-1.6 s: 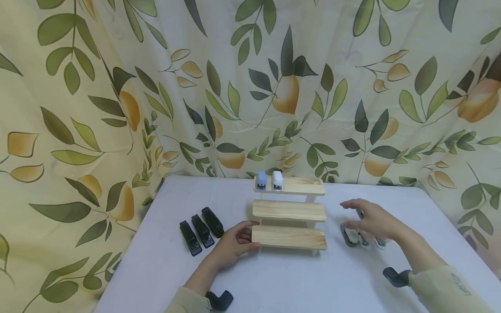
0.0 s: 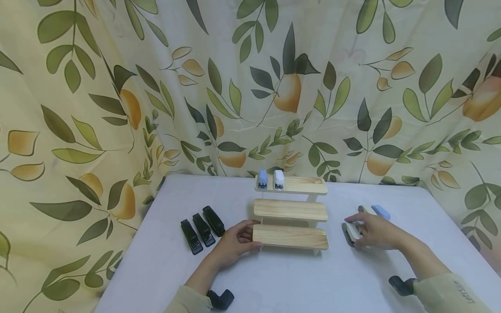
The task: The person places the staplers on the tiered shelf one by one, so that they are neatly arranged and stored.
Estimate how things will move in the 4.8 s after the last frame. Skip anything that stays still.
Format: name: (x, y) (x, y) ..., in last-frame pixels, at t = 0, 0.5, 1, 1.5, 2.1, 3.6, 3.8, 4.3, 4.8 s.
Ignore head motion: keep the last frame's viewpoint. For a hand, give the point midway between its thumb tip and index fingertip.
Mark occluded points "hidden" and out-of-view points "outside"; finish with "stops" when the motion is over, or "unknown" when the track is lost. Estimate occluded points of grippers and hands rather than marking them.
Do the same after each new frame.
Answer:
small white and green stapler: (352, 233) (352, 234) (352, 233) (350, 232) (350, 226) (344, 208) (343, 206) (341, 200) (336, 196)
right hand: (358, 232) (357, 233) (356, 233) (355, 232) (354, 227) (349, 206) (349, 204) (347, 199) (342, 196)

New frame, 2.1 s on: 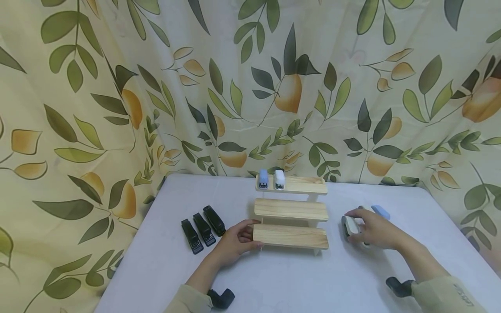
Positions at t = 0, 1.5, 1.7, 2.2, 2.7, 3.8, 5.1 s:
small white and green stapler: (350, 226) (344, 208) (343, 206) (341, 200) (336, 196) (321, 188) (303, 180)
right hand: (354, 227) (349, 206) (349, 204) (347, 199) (343, 196) (328, 188) (308, 178)

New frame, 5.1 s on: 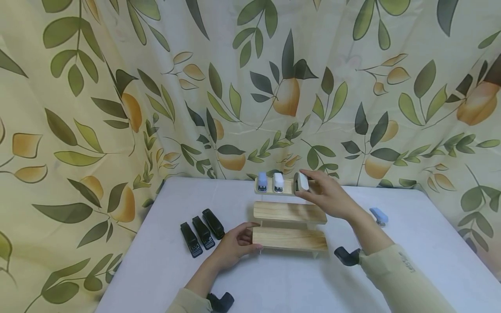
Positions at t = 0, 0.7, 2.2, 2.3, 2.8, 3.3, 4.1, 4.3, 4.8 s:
right hand: (307, 180) (302, 178) (300, 178) (300, 178) (303, 179) (311, 180) (326, 189) (331, 192) (339, 201)

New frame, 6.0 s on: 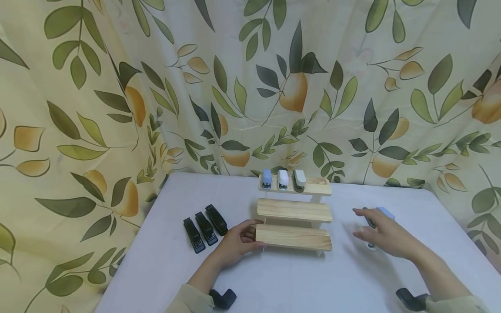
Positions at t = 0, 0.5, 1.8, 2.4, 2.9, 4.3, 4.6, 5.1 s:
small pink stapler: (370, 241) (370, 241) (369, 236) (369, 236) (369, 236) (362, 226) (361, 221) (359, 215)
right hand: (360, 221) (368, 229) (376, 233) (375, 235) (375, 235) (365, 225) (364, 221) (362, 215)

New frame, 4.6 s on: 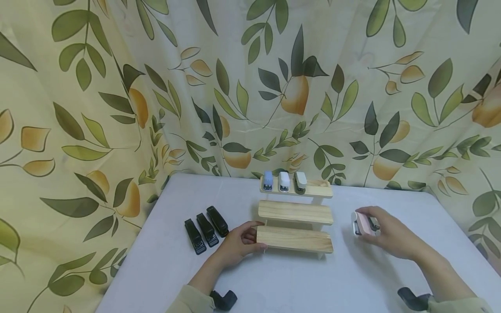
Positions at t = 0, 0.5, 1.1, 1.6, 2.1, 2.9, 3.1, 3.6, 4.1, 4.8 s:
small pink stapler: (362, 223) (360, 217) (356, 207) (351, 201) (342, 195) (329, 188) (326, 187) (320, 184) (316, 182) (315, 182)
right hand: (365, 223) (363, 217) (359, 207) (354, 200) (346, 194) (332, 188) (330, 186) (324, 185) (320, 182) (319, 181)

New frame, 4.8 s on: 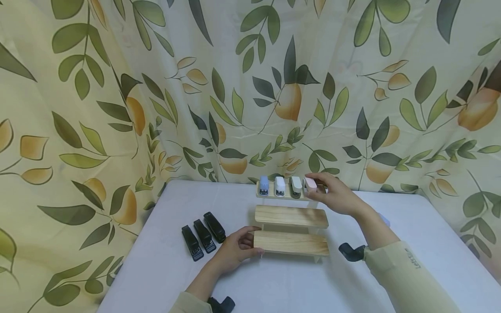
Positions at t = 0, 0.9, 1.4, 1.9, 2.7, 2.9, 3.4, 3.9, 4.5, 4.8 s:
right hand: (314, 185) (313, 187) (314, 186) (314, 185) (328, 189) (334, 190) (347, 195) (359, 205) (376, 221) (382, 227)

